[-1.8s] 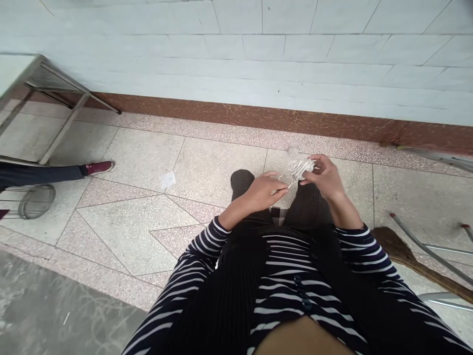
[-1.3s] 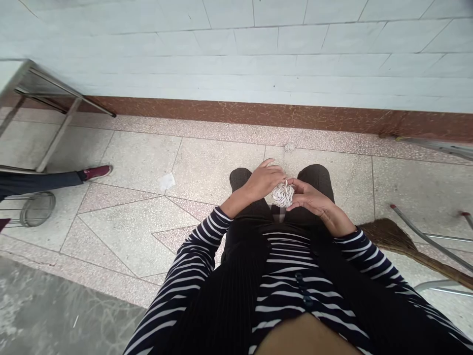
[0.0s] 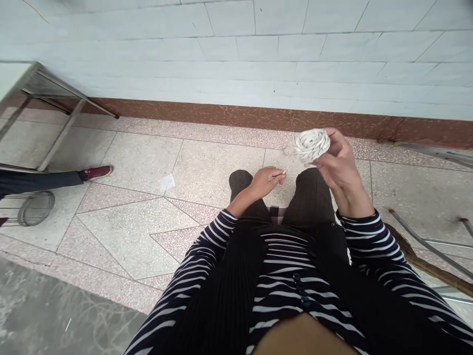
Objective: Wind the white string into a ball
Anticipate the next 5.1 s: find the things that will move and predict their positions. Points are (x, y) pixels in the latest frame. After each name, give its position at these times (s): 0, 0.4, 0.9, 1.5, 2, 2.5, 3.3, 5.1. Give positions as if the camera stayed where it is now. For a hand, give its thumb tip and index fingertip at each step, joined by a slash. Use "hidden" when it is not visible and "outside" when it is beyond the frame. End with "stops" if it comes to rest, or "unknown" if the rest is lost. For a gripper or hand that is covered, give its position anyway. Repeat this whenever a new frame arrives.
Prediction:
ball of white string: (312, 144) (286, 182) (299, 162) (285, 201) (292, 197) (316, 168) (305, 170) (301, 168)
left hand: (286, 176)/(282, 187) (284, 173)/(281, 180) (284, 181)/(281, 189) (283, 188)/(284, 195) (293, 185)/(298, 176) (286, 199)/(282, 205) (284, 188)/(281, 196) (281, 175)/(279, 180)
right hand: (305, 157)/(317, 137) (290, 189)/(289, 174) (299, 171)/(301, 152) (291, 204)/(282, 195) (296, 207)/(286, 190) (314, 175)/(321, 167) (304, 179)/(309, 171) (295, 179)/(301, 168)

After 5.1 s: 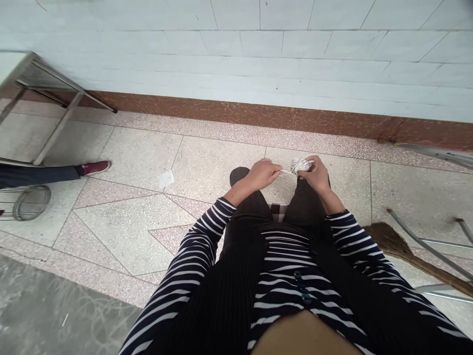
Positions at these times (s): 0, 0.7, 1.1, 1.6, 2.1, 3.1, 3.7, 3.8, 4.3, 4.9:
ball of white string: (302, 166) (301, 169) (304, 155) (287, 182) (296, 162) (309, 166) (338, 152) (333, 152) (317, 151) (330, 144)
left hand: (281, 172)/(280, 177) (277, 172)/(277, 179) (284, 176)/(281, 182) (284, 169)/(283, 174) (281, 177)/(280, 182) (283, 171)/(285, 174) (263, 168)/(264, 173) (268, 171)/(273, 171) (300, 165)/(299, 154) (280, 176)/(278, 184)
right hand: (295, 176)/(301, 165) (302, 179)/(302, 158) (299, 163)/(306, 150) (288, 192)/(290, 177) (293, 168)/(301, 159) (309, 175)/(306, 159) (336, 159)/(330, 145) (332, 159)/(326, 143) (316, 159)/(312, 145) (329, 151)/(324, 140)

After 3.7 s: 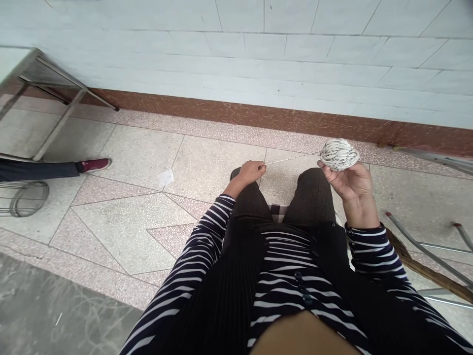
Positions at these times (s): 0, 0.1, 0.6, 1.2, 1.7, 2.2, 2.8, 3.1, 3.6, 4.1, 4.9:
ball of white string: (339, 154) (334, 154) (318, 152) (332, 146) (312, 154) (342, 131) (407, 110) (341, 141) (313, 151) (330, 145) (318, 145)
left hand: (264, 168)/(265, 173) (269, 172)/(274, 171) (301, 167)/(300, 155) (281, 177)/(279, 184) (305, 160)/(305, 164) (272, 155)/(270, 164) (225, 85)/(229, 91) (249, 134)/(251, 140) (306, 163)/(308, 161) (269, 173)/(268, 179) (291, 167)/(294, 157)
right hand: (338, 161)/(332, 146) (334, 161)/(328, 145) (318, 160)/(314, 147) (331, 153)/(326, 141) (310, 162)/(312, 150) (339, 142)/(347, 120) (401, 129)/(425, 98) (342, 152)/(349, 127) (313, 157)/(317, 146) (331, 151)/(335, 137) (318, 153)/(323, 138)

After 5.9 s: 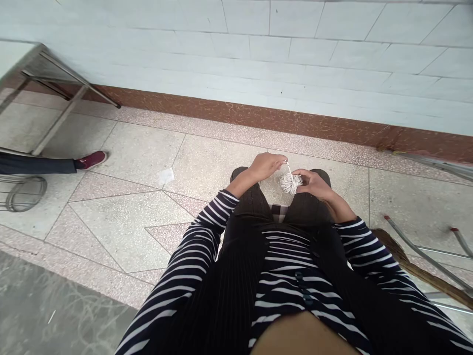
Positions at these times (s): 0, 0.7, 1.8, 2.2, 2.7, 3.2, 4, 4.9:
ball of white string: (290, 182) (322, 145) (315, 153) (289, 186) (295, 180) (314, 166) (332, 157) (336, 159)
left hand: (286, 163)/(281, 171) (288, 185)/(283, 192) (292, 184)/(289, 189) (287, 175)/(288, 179) (283, 182)/(287, 182) (287, 180)/(289, 183) (288, 177)/(289, 177) (285, 180)/(280, 182)
right hand: (296, 189)/(293, 175) (312, 152)/(328, 142) (308, 163)/(316, 148) (290, 193)/(286, 184) (293, 186)/(295, 176) (311, 170)/(314, 162) (331, 161)/(334, 151) (338, 162)/(338, 148)

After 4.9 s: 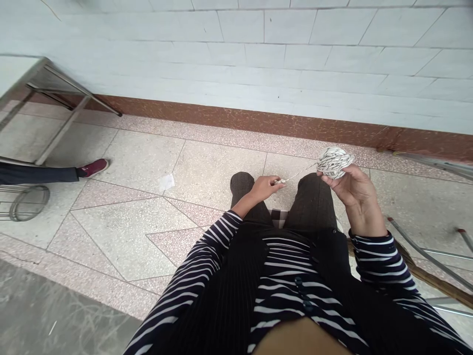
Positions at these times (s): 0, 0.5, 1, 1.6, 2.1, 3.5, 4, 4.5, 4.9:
ball of white string: (335, 163) (372, 145) (304, 166) (345, 147) (313, 160) (286, 188) (286, 199) (289, 198) (304, 189)
left hand: (285, 184)/(280, 187) (261, 168)/(260, 176) (299, 168)/(299, 173) (279, 171)/(285, 171) (294, 173)/(295, 162) (285, 175)/(286, 179) (285, 187)/(288, 190) (284, 188)/(291, 187) (284, 199)/(279, 208)
right hand: (336, 167)/(335, 152) (371, 151)/(372, 139) (300, 172)/(303, 162) (342, 154)/(348, 131) (309, 167)/(314, 149) (288, 197)/(288, 185) (288, 206)/(288, 197) (289, 208)/(289, 197) (295, 213)/(309, 186)

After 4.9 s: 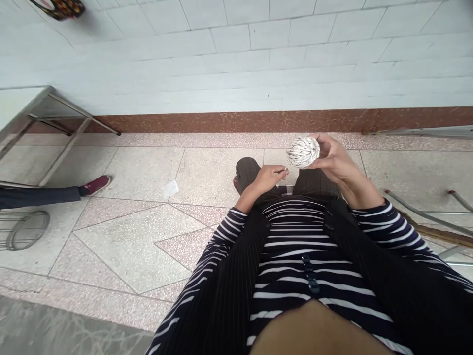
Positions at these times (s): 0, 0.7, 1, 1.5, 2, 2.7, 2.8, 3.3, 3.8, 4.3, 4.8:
ball of white string: (304, 151) (300, 136) (291, 158) (305, 156) (325, 121) (354, 95) (339, 103) (338, 96) (303, 119) (327, 103) (298, 151)
left hand: (288, 169)/(284, 179) (286, 167)/(288, 168) (288, 143)/(292, 143) (285, 135)/(289, 136) (288, 146)/(291, 143) (267, 144)/(268, 151) (277, 145)/(277, 145) (283, 154)/(282, 166) (298, 134)/(297, 140) (296, 156)/(290, 168) (292, 132)/(292, 140)
right hand: (299, 163)/(307, 143) (294, 148)/(301, 128) (293, 169)/(292, 151) (309, 167)/(306, 147) (329, 128)/(323, 109) (368, 104)/(378, 62) (350, 114)/(353, 80) (345, 106)/(345, 87) (305, 130)/(309, 103) (316, 119)/(332, 93) (303, 165)/(297, 144)

